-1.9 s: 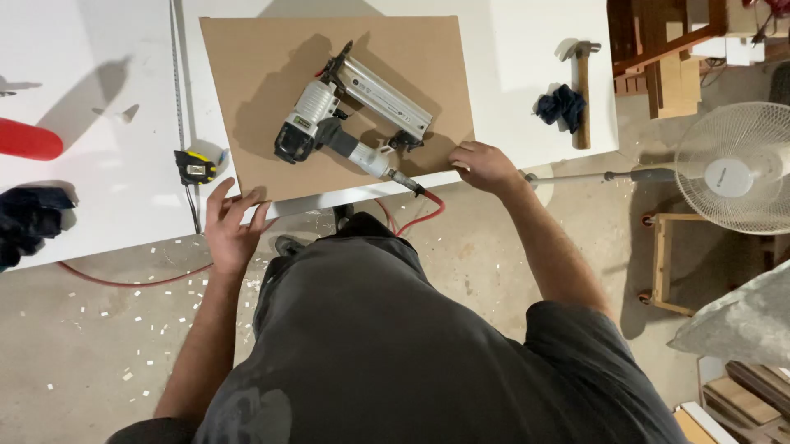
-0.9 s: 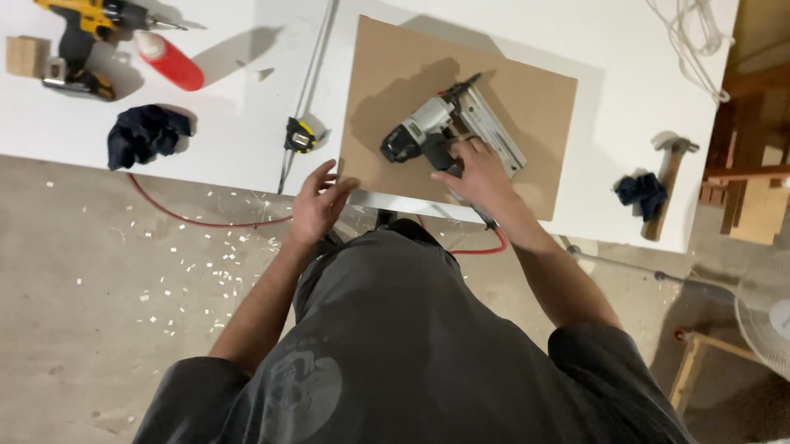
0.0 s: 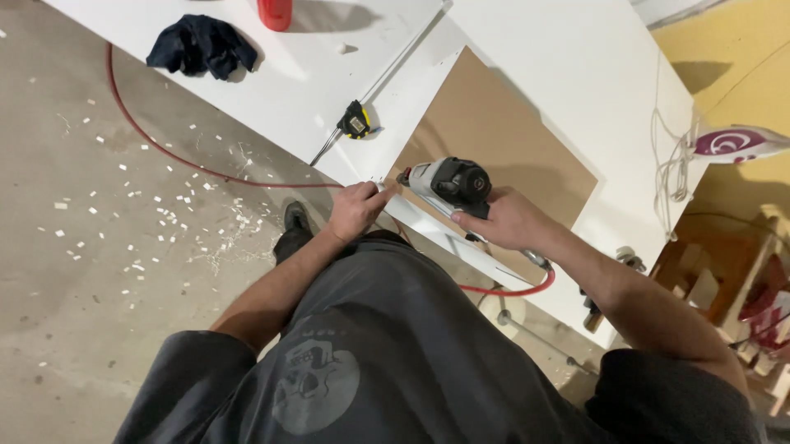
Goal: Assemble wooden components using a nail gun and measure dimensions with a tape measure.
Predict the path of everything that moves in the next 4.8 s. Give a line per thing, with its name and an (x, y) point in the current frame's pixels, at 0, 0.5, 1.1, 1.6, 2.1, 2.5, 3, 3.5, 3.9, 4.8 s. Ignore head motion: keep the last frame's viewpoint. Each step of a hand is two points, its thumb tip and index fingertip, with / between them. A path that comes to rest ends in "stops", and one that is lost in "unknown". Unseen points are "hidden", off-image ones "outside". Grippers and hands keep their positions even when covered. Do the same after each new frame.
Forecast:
silver and black pneumatic nail gun: (452, 192) (441, 181) (437, 181) (479, 152) (472, 130) (466, 129) (515, 77) (501, 77) (517, 67) (528, 39)
right hand: (453, 215)/(483, 223) (442, 202)/(472, 211) (441, 197)/(477, 208) (471, 184)/(498, 190) (469, 154)/(509, 174) (466, 150)/(510, 163) (508, 103)/(547, 132) (505, 106)/(547, 127) (519, 95)/(559, 121) (528, 69)/(560, 88)

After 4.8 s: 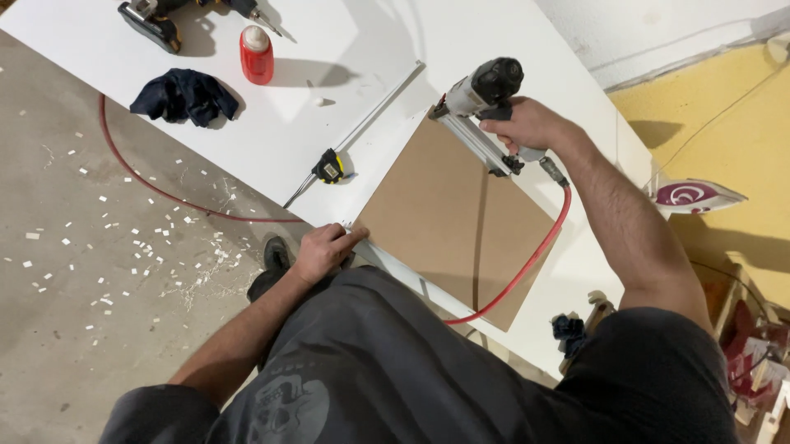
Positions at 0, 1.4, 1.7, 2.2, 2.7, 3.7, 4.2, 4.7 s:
silver and black pneumatic nail gun: (481, 104) (551, 289) (541, 289) (545, 299) stops
yellow and black tape measure: (328, 166) (338, 156) (409, 197) (523, 261) (510, 259) (548, 246) (532, 237) (536, 224)
small blue pencil stub: hidden hidden hidden (398, 194) (352, 166) (491, 230) (510, 206) (508, 183)
left hand: (354, 238)/(366, 232) (342, 164)/(323, 154) (401, 210)/(387, 176) (500, 253)/(492, 239) (353, 170)/(347, 166) (481, 224)/(480, 218) (418, 138)/(412, 129) (426, 131)/(413, 124)
right hand: (484, 129)/(512, 146) (529, 288)/(547, 290) (516, 288)/(537, 288) (500, 264)/(516, 239) (490, 261)/(501, 243) (465, 231)/(466, 217) (490, 198)/(492, 193) (485, 178)/(489, 171)

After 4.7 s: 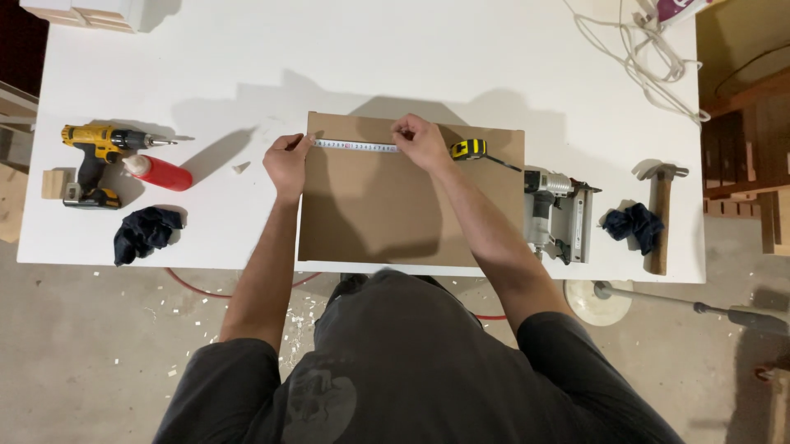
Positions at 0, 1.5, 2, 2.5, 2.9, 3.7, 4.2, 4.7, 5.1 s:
yellow and black tape measure: (467, 149) (473, 147) (472, 164) (473, 183) (472, 184) (474, 221) (474, 229) (475, 232) (466, 233)
small blue pencil stub: (400, 132) (408, 140) (408, 157) (408, 176) (406, 176) (406, 214) (407, 222) (411, 214) (364, 200)
left hand: (314, 136)/(303, 137) (311, 134)/(305, 135) (309, 152)/(303, 154) (307, 171)/(302, 172) (307, 172)/(302, 175) (307, 212)/(300, 214) (308, 222)/(301, 223) stops
right hand: (393, 139)/(392, 130) (401, 145)/(402, 139) (402, 163)/(402, 156) (401, 181)/(403, 174) (400, 182)/(401, 175) (402, 220)/(402, 213) (400, 229)/(403, 222) (408, 220)/(404, 212) (467, 230)/(461, 223)

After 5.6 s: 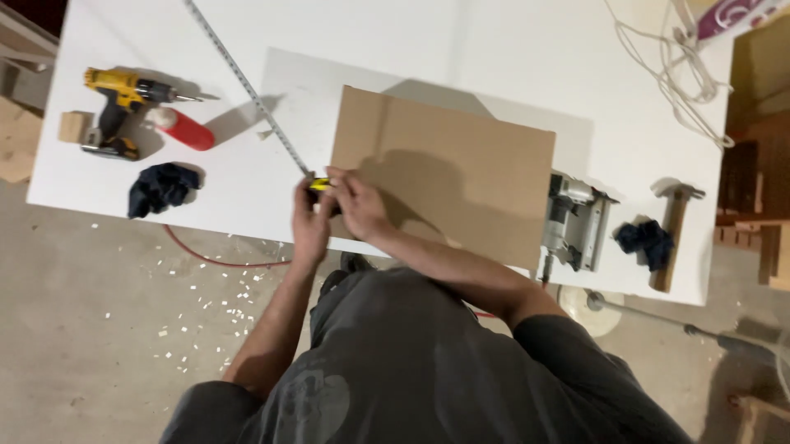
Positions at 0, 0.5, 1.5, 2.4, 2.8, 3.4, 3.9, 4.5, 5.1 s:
silver and black pneumatic nail gun: (576, 216) (576, 216) (624, 223) (457, 214) (455, 208) (465, 202) (475, 166) (468, 152) (467, 146)
yellow and black tape measure: (321, 190) (262, 182) (256, 183) stops
small blue pencil stub: (330, 152) (272, 126) stops
left hand: (330, 192)/(314, 177) (258, 173)/(241, 166) (389, 232)/(386, 228) (477, 221)/(460, 235) (473, 219)/(472, 229) (482, 221)/(473, 228) (489, 189)/(480, 201) (480, 167)/(478, 170) (484, 169)/(481, 177)
right hand: (332, 181)/(325, 174) (307, 198)/(308, 175) (604, 240)/(612, 238) (457, 234)/(488, 226) (444, 229)/(477, 222) (454, 222)/(488, 217) (459, 191)/(488, 178) (458, 170)/(487, 162) (458, 167)/(489, 155)

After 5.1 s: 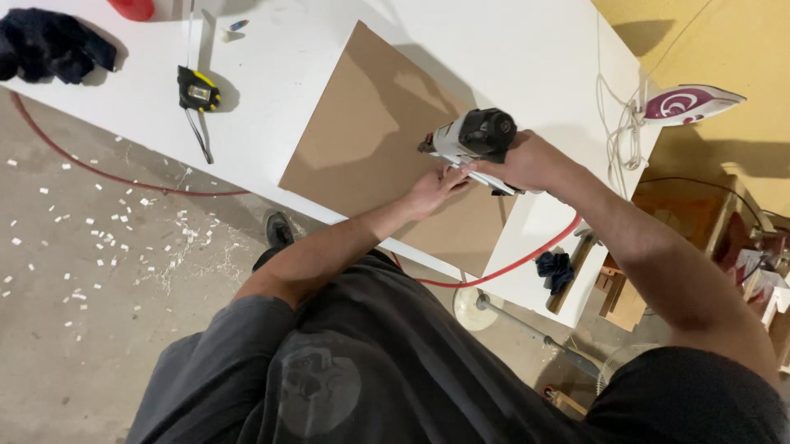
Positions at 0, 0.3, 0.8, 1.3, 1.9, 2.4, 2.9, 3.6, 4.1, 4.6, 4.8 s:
silver and black pneumatic nail gun: (473, 143) (506, 114) (496, 100) (494, 99) (532, 195) (498, 299) (497, 290) (500, 295) (464, 273) (458, 268) (454, 268)
left hand: (470, 169)/(460, 175) (488, 144)/(483, 146) (491, 128)/(484, 133) (489, 128)/(481, 135) (500, 211)/(492, 210) (476, 301)/(468, 299) (477, 293)/(469, 293) (474, 296)/(467, 293) (443, 276)/(430, 279) (439, 275)/(428, 277) (436, 277)/(431, 278)
right hand: (465, 164)/(490, 160) (494, 138)/(524, 145) (488, 123)/(530, 143) (489, 122)/(526, 139) (522, 210)/(534, 256) (485, 298)/(494, 334) (485, 290)/(496, 329) (489, 292)/(498, 326) (446, 272)/(457, 304) (442, 271)/(457, 304) (441, 269)/(454, 293)

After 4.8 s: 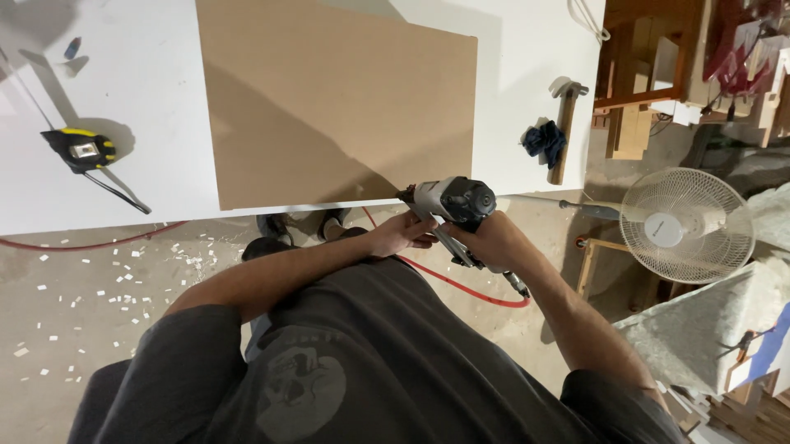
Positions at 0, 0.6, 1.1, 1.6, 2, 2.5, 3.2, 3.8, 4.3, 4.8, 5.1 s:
silver and black pneumatic nail gun: (452, 210) (414, 216) (407, 214) (418, 216) (349, 210) (339, 206) (406, 194) (541, 62) (524, 38) (521, 40) (532, 30)
left hand: (439, 223)/(435, 221) (402, 227)/(404, 220) (399, 228)/(402, 219) (405, 228)/(405, 223) (344, 223)/(347, 213) (333, 223)/(336, 211) (391, 209)/(388, 214) (511, 97)/(489, 106) (494, 78)/(481, 89) (495, 76)/(480, 92) (501, 69)/(485, 81)
right hand: (438, 225)/(461, 240) (390, 245)/(410, 240) (389, 243)/(407, 235) (388, 244)/(400, 230) (335, 248)/(353, 230) (323, 246)/(348, 235) (384, 229)/(412, 252) (533, 64)/(534, 85) (513, 30)/(523, 57) (509, 35)/(520, 60) (514, 18)/(524, 54)

